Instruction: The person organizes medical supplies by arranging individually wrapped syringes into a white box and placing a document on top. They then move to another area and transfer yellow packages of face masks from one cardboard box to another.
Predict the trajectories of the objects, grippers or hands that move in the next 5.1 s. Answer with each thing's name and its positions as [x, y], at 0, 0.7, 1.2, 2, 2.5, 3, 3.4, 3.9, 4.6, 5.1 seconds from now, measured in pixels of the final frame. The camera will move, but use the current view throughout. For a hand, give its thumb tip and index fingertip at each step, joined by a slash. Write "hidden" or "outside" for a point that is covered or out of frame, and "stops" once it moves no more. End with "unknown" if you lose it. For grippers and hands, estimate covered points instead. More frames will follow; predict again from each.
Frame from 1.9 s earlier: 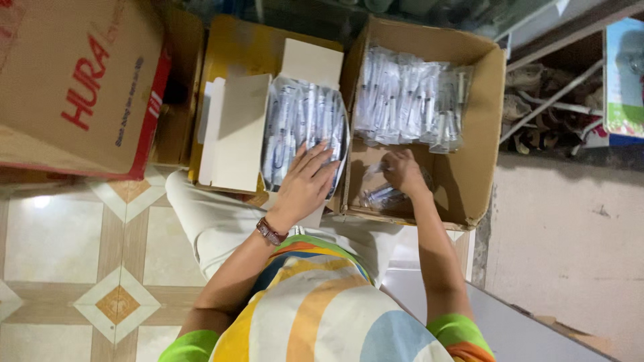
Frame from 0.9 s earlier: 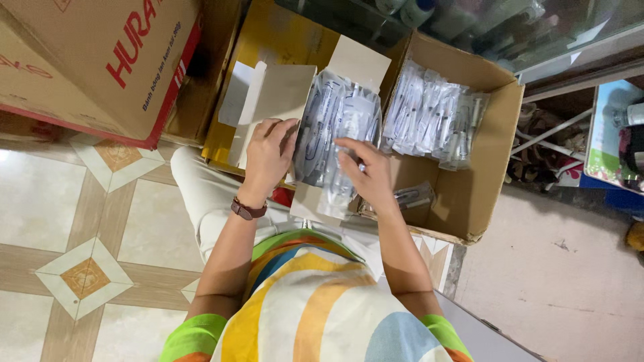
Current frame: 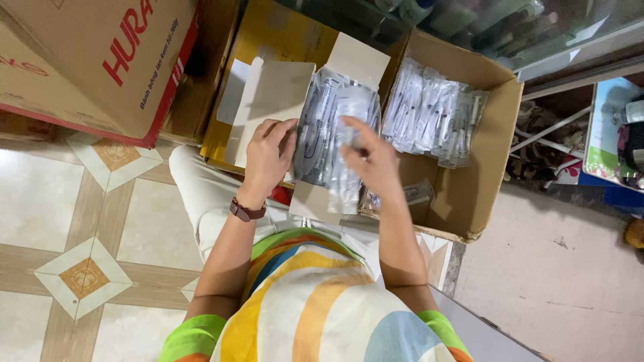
syringe in clear wrapper: [348, 156] [295, 150] [304, 128] [310, 118] hidden hidden hidden hidden hidden hidden
left hand: [293, 135]/[296, 121] [278, 108]/[285, 95] [297, 104]/[302, 96] [305, 125]/[302, 101] [302, 125]/[307, 89] [362, 137]/[356, 94] [362, 136]/[358, 96] [371, 147]/[373, 112] [365, 161]/[367, 120] [361, 163]/[364, 128]
right hand: [342, 151]/[344, 122] [300, 129]/[299, 121] [300, 133]/[305, 113] [325, 99]/[324, 85] [378, 162]/[374, 152] [399, 178]/[395, 171] [401, 184]/[398, 177] [406, 187]/[403, 181] [402, 185]/[403, 187] [400, 186]/[392, 182]

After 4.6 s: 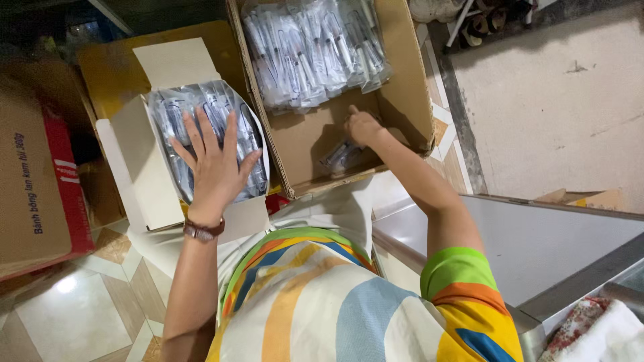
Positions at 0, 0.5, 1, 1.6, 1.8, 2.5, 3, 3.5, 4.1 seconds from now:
syringe in clear wrapper: [354, 147] [350, 145] [337, 124] [234, 150] [211, 151] [190, 163] [187, 156] hidden hidden
left hand: [258, 155]/[232, 116] [254, 160]/[232, 126] [240, 159]/[223, 133] [151, 171]/[151, 162] [155, 174]/[155, 165] [183, 184]/[163, 159] [194, 181]/[174, 163] [210, 185]/[189, 167] [201, 186]/[175, 154]
right hand: [353, 130]/[356, 131] [351, 133]/[343, 134] [344, 130]/[345, 118] [247, 145]/[233, 144] [218, 150]/[206, 149] [202, 147]/[182, 150] [202, 144]/[172, 138] [179, 132]/[180, 127] [191, 122]/[167, 115]

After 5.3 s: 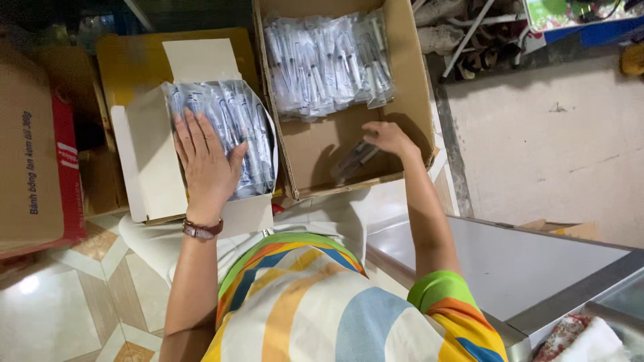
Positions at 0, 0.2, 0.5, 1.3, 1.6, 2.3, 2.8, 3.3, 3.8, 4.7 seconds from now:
syringe in clear wrapper: [360, 161] [358, 161] [351, 165] [363, 170] [349, 163] [250, 183] [214, 146] [210, 140] [217, 125] [217, 125]
left hand: [245, 145]/[198, 114] [262, 156]/[237, 122] [300, 173]/[294, 148] [293, 171]/[286, 149] [288, 170]/[284, 152] [185, 164]/[182, 150] [201, 165]/[195, 148] [221, 173]/[195, 139] [215, 135]/[199, 102] [251, 148]/[218, 120]
right hand: [366, 138]/[366, 126] [369, 147]/[368, 138] [364, 157]/[361, 147] [365, 177]/[356, 175] [364, 169]/[352, 163] [257, 183]/[240, 179] [218, 163]/[215, 161] [243, 145]/[226, 134] [271, 159]/[260, 154] [301, 160]/[290, 152]

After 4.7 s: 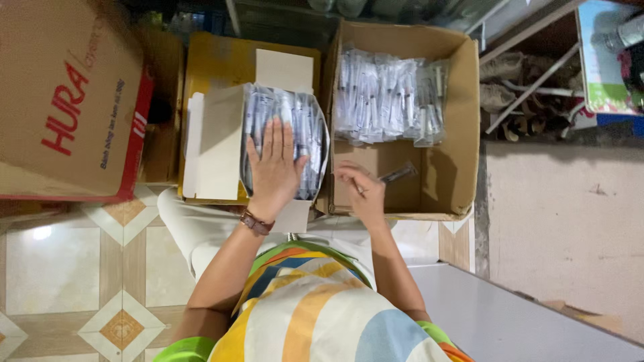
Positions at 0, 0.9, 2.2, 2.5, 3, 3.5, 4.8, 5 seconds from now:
syringe in clear wrapper: [388, 177] [380, 184] [381, 143] [285, 131] [239, 122] [257, 136] hidden hidden
left hand: [306, 157]/[285, 125] [340, 185]/[344, 171] [249, 168]/[250, 151] [276, 177]/[265, 149] [252, 165]/[238, 142] [277, 169]/[256, 132] [287, 156]/[273, 126] [297, 164]/[283, 127]
right hand: [348, 179]/[340, 170] [386, 172]/[382, 166] [362, 154]/[370, 134] [279, 158]/[281, 136] [280, 191]/[281, 172] [292, 186]/[294, 174] [290, 198]/[289, 181] [282, 206]/[283, 184]

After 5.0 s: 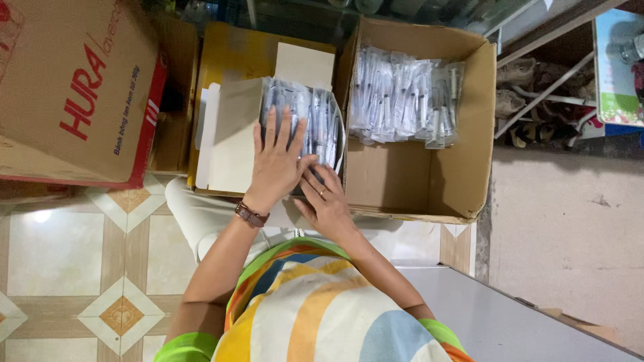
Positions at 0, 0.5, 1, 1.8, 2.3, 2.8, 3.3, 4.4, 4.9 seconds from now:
white Vinahankook syringe box: [298, 138] [298, 138] [298, 138] [298, 138] [297, 138] [296, 139] [288, 132] [267, 138] [267, 137]
left hand: [314, 157]/[303, 119] [314, 154]/[299, 113] [334, 162]/[336, 128] [228, 161]/[225, 146] [287, 222]/[254, 191] [292, 213]/[255, 179] [264, 172]/[261, 173] [216, 120]/[221, 124] [215, 118]/[220, 123]
right hand: [297, 199]/[300, 177] [325, 192]/[321, 185] [331, 193]/[331, 176] [346, 172]/[344, 156] [333, 84]/[333, 69] [337, 72]/[328, 68] [331, 85]/[325, 79] [266, 127]/[275, 94] [259, 138]/[270, 106]

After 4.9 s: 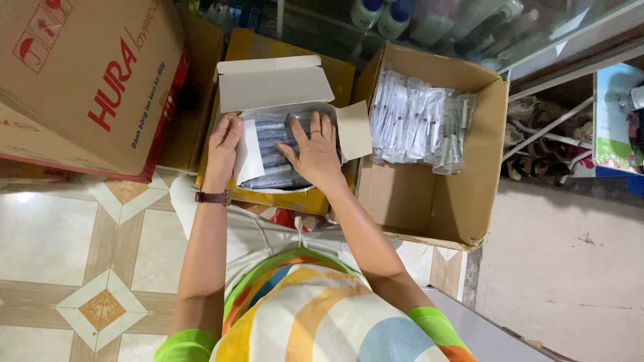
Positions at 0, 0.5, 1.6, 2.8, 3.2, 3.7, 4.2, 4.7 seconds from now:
left hand: [239, 123]/[243, 128] [246, 121]/[248, 121] [250, 117]/[233, 102] [247, 132]/[242, 125] [237, 151]/[245, 141] [256, 190]/[217, 148] [250, 181]/[222, 158] [249, 178]/[234, 159]
right hand: [280, 146]/[294, 117] [276, 154]/[281, 117] [356, 153]/[381, 125] [324, 161]/[328, 145] [345, 172]/[348, 139] [345, 159]/[342, 146] stops

